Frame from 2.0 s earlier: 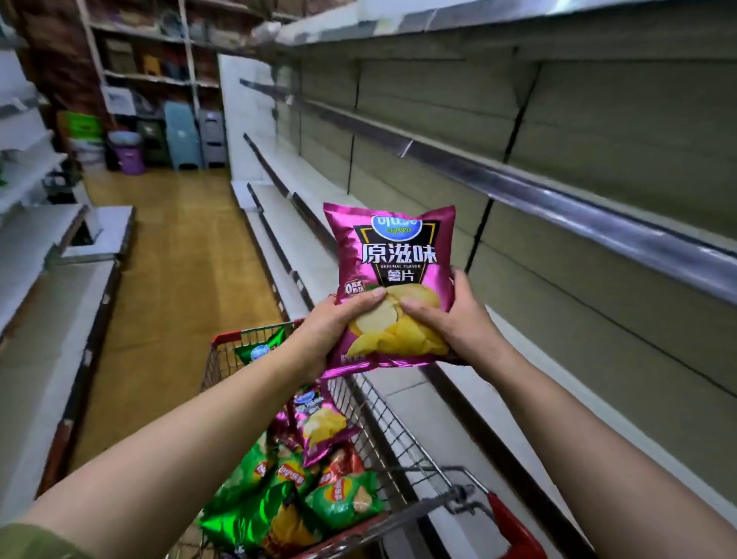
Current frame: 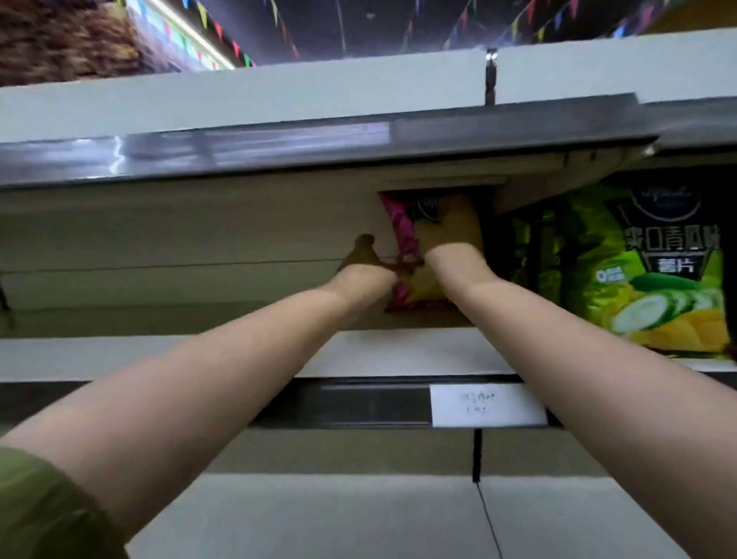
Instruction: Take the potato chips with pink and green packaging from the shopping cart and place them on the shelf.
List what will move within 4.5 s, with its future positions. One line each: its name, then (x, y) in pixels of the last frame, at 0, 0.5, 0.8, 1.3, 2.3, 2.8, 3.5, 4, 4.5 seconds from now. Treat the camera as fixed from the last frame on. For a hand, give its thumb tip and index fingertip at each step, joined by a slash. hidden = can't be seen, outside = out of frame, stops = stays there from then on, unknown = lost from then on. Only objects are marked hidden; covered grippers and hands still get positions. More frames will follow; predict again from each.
left hand: (413, 264)/(374, 233) outside outside unknown
right hand: (416, 212)/(433, 208) outside outside outside outside outside outside outside outside

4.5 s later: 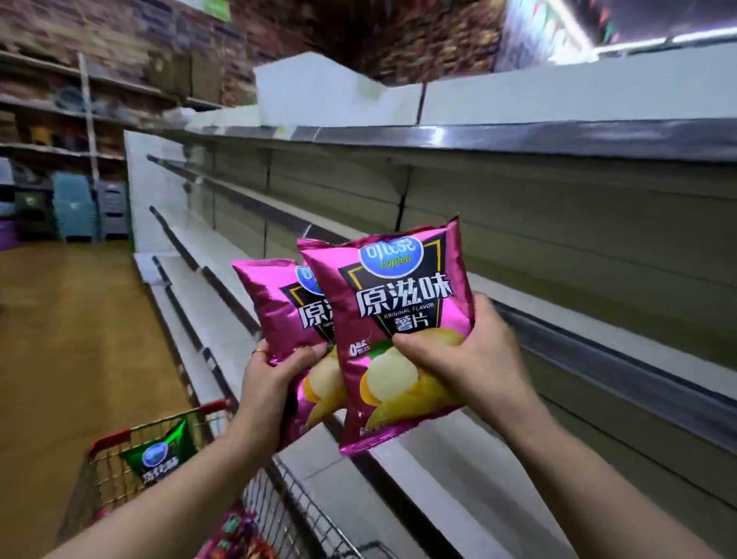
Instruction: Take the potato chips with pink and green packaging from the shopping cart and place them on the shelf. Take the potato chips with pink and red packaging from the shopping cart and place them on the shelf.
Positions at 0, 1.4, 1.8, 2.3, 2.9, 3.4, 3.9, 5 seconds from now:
pink Copico chip bag: (397, 332) outside hidden hidden hidden hidden hidden hidden
pink Copico chip bag: (297, 340) outside outside outside outside stops
green Copico barbecue chip bag: outside outside outside outside outside outside outside (201, 516)
left hand: (341, 357)/(326, 336) outside outside outside (606, 369)/(588, 340) (228, 400)/(222, 381) (163, 509)/(151, 502) (190, 537)/(173, 516)
right hand: (403, 341)/(446, 300) outside outside outside (638, 340)/(658, 286) (247, 371)/(258, 337) (190, 496)/(201, 469) (186, 464)/(183, 456)

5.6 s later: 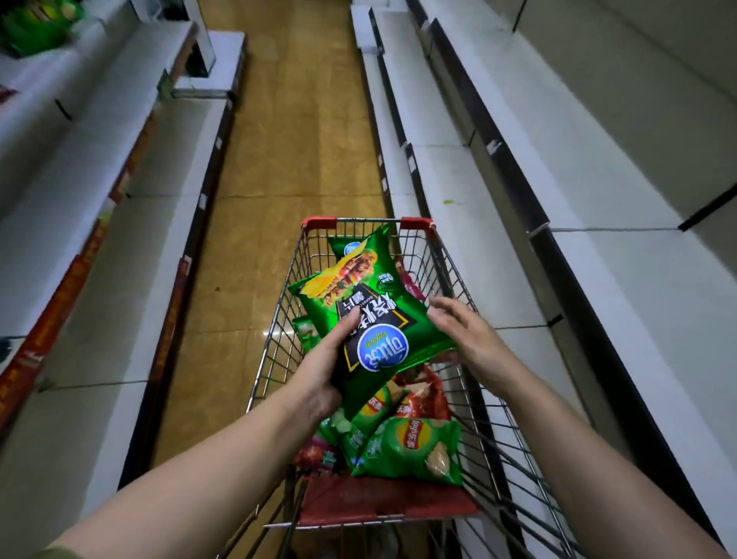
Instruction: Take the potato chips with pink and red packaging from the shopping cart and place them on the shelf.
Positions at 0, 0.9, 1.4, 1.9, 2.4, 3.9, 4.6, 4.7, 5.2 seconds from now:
green Copico barbecue chip bag: (349, 248) (349, 248) (349, 248) (349, 248) (349, 248) (349, 248) (349, 248) (349, 248) (366, 255)

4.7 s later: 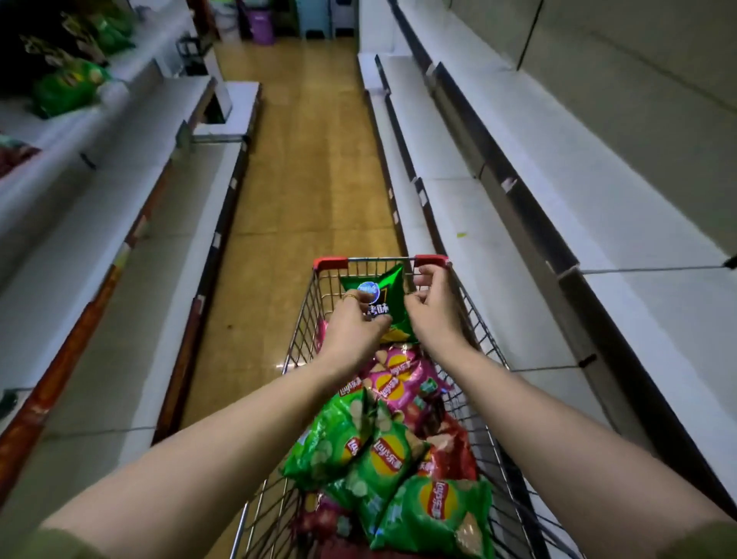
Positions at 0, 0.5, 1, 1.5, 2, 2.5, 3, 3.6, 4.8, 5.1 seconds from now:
green Copico barbecue chip bag: (380, 305) (383, 302) (400, 323) (425, 299) outside hidden hidden hidden hidden hidden
left hand: (386, 316)/(375, 301) (356, 346)/(351, 335) (371, 351)/(351, 340) (406, 335)/(401, 322) unknown
right hand: (408, 294)/(417, 267) (364, 309)/(406, 286) (376, 320)/(411, 303) (433, 310)/(435, 291) unknown

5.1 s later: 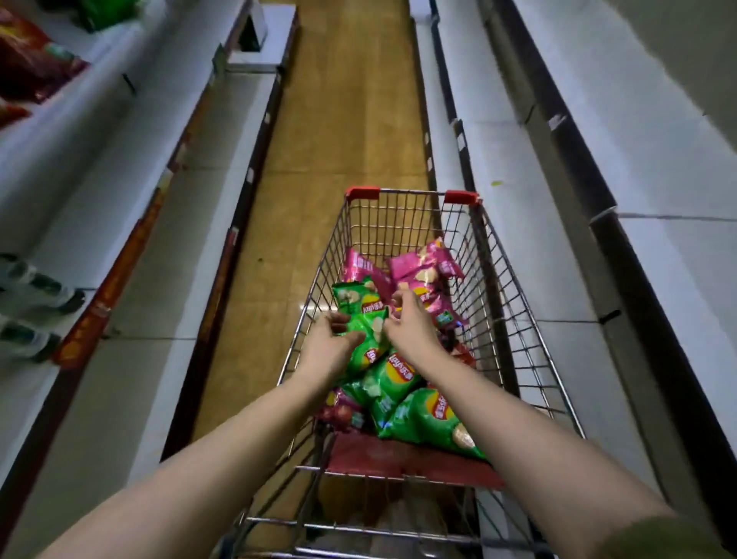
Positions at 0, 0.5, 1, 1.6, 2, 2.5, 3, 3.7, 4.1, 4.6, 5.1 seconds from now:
green Lay's cucumber chip bag: (365, 340) (345, 353) (375, 316) (491, 335) (408, 304) (412, 315) (408, 320) (377, 325) (456, 236) hidden hidden
green Lay's cucumber chip bag: (435, 421) (435, 421) (435, 421) (435, 421) (435, 421) (435, 421) (435, 421) (452, 414) (595, 313) hidden hidden
left hand: (361, 337)/(348, 324) (338, 371)/(332, 361) (356, 326)/(326, 308) (471, 349)/(458, 249) (413, 341)/(408, 331) (422, 350)/(423, 337) (412, 348)/(405, 334) (386, 348)/(371, 333) (461, 280)/(444, 248) unknown
right hand: (382, 321)/(390, 294) (367, 355)/(339, 322) (394, 344)/(390, 308) (487, 352)/(460, 300) (452, 288)/(471, 232) (411, 306)/(427, 286) (440, 335)/(439, 345) (440, 413)/(448, 386) (564, 289)/(615, 267) unknown

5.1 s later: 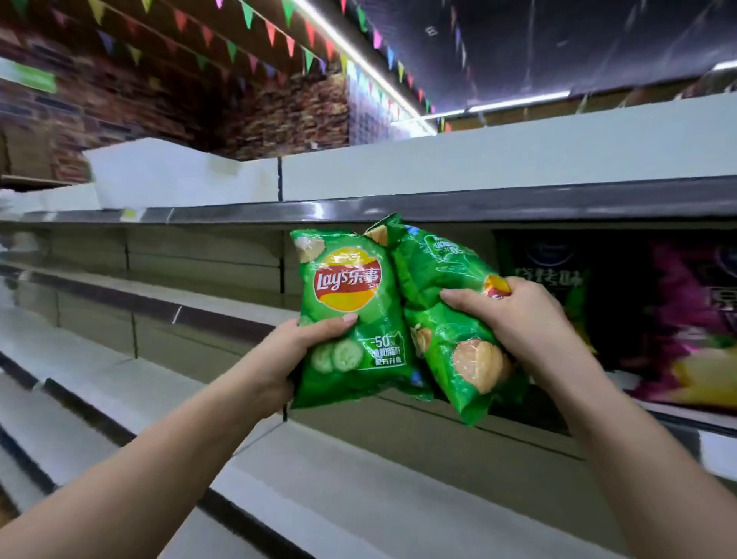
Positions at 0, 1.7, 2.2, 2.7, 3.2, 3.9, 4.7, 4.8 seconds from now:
green Lay's cucumber chip bag: (351, 317) hidden hidden (446, 252) (442, 245) hidden hidden hidden
green Lay's cucumber chip bag: (455, 317) (467, 323) (466, 322) (442, 304) (386, 329) (421, 286) (449, 282) (451, 279)
right hand: (437, 291)/(466, 305) (450, 300)/(495, 299) (450, 303)/(493, 296) (431, 308)/(462, 284) (429, 332)/(388, 289) (419, 298)/(443, 300) (453, 302)/(469, 301) (446, 293)/(454, 299)

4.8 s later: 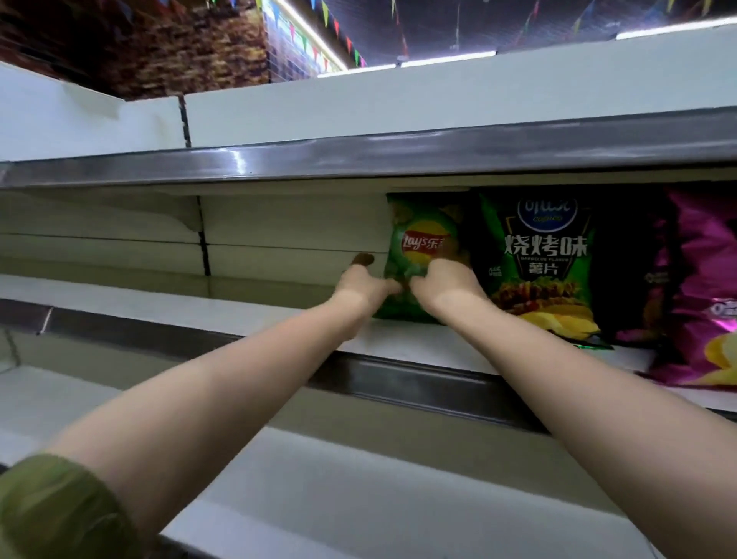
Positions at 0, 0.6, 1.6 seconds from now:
left hand: (402, 279)/(375, 255) outside outside
right hand: (416, 274)/(424, 280) (11, 546)/(56, 457) outside

